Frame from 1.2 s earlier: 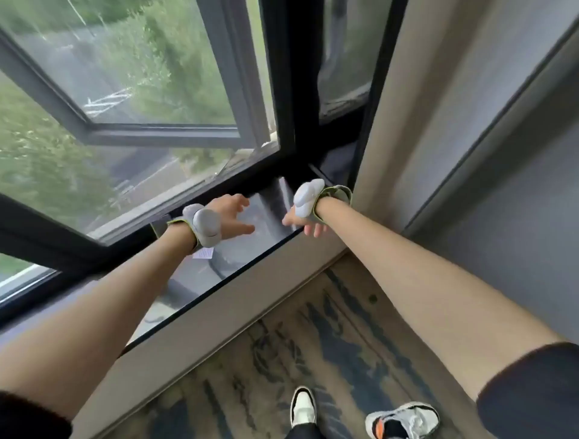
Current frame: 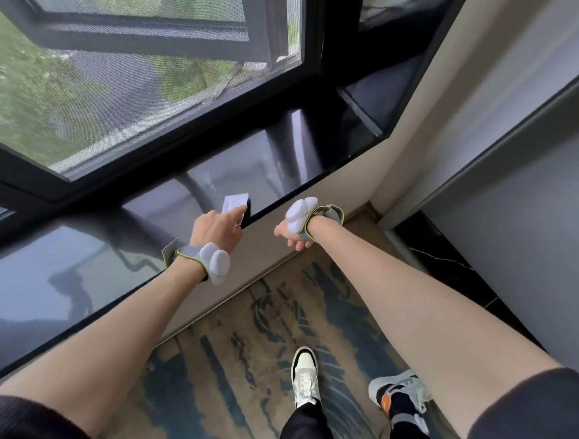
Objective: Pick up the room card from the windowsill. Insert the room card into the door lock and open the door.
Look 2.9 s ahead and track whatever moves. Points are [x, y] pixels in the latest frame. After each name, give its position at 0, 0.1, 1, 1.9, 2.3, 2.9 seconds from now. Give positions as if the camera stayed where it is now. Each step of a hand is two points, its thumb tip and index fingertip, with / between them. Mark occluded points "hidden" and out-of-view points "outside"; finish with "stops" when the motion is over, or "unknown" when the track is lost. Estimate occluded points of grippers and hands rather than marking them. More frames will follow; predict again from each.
blue room key card: [235, 205] [258, 201] outside hidden hidden hidden
left hand: [232, 222]/[242, 207] [238, 209]/[250, 196] outside unknown
right hand: [276, 231]/[287, 239] [283, 224]/[291, 232] outside unknown

